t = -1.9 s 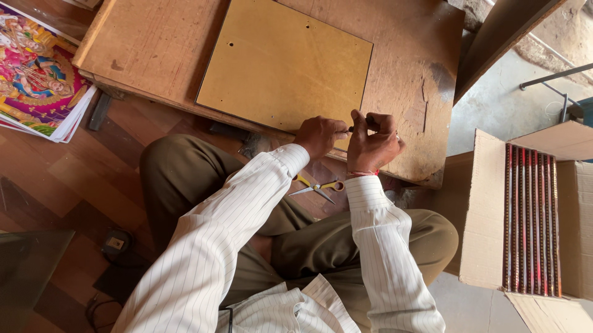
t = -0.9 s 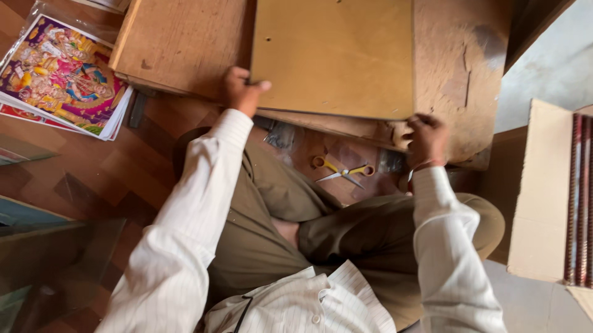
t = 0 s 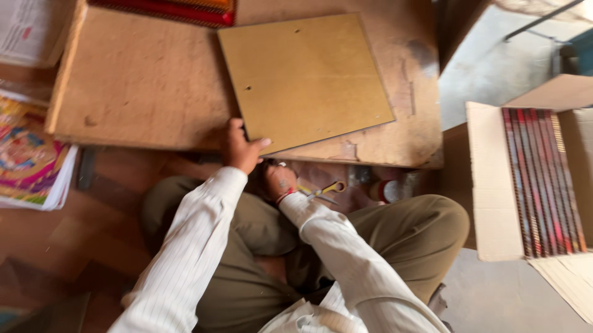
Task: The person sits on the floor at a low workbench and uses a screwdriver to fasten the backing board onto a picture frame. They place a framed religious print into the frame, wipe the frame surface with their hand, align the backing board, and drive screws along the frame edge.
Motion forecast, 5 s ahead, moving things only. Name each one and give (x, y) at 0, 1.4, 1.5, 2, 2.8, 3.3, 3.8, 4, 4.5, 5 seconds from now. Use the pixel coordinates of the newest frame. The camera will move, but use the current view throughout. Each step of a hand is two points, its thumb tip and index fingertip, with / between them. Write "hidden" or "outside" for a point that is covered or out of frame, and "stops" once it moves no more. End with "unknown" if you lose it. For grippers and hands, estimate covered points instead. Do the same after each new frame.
picture frame with tan backing board: (306, 81) (322, 81) (322, 81) (322, 81) (322, 81) (322, 81) (322, 81) (317, 80) (307, 79) (305, 78)
black-handled screwdriver: hidden (303, 204) (300, 204) (312, 190) (303, 197) (303, 199) (302, 200) (330, 161) (305, 127) (290, 122)
left hand: (271, 139)/(249, 120) (306, 168)/(308, 162) (304, 167)/(306, 162) (279, 141)/(279, 138) (274, 140)/(274, 138) (274, 138)/(274, 136) (277, 139)/(274, 135) (277, 138)/(274, 134) (275, 133)/(276, 129) (290, 133)/(290, 126)
right hand: (262, 171)/(265, 169) (315, 160)/(311, 166) (313, 162)/(308, 168) (301, 164)/(306, 153) (293, 173)/(290, 145) (293, 173)/(290, 145) (292, 170)/(294, 144) (321, 148)/(328, 123) (304, 112)/(306, 97) (292, 121)/(292, 93)

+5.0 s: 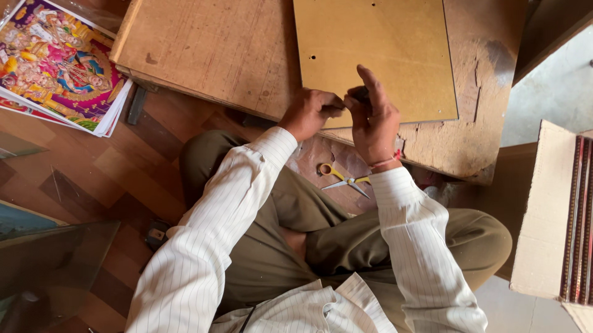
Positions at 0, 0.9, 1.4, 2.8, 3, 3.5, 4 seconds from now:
right hand: (351, 99)/(361, 69) (351, 98)/(360, 70) (350, 100)/(357, 79) (339, 95)/(356, 86) (348, 95)/(351, 78) (339, 95)/(353, 89) (340, 93)/(354, 90)

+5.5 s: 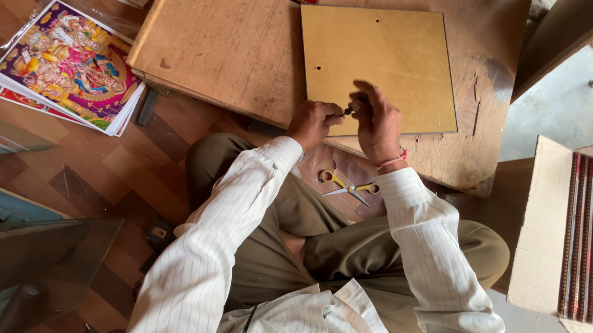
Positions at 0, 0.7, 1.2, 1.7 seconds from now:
right hand: (356, 102)/(360, 87) (354, 100)/(364, 101) (348, 102)/(362, 101) (352, 102)/(359, 98)

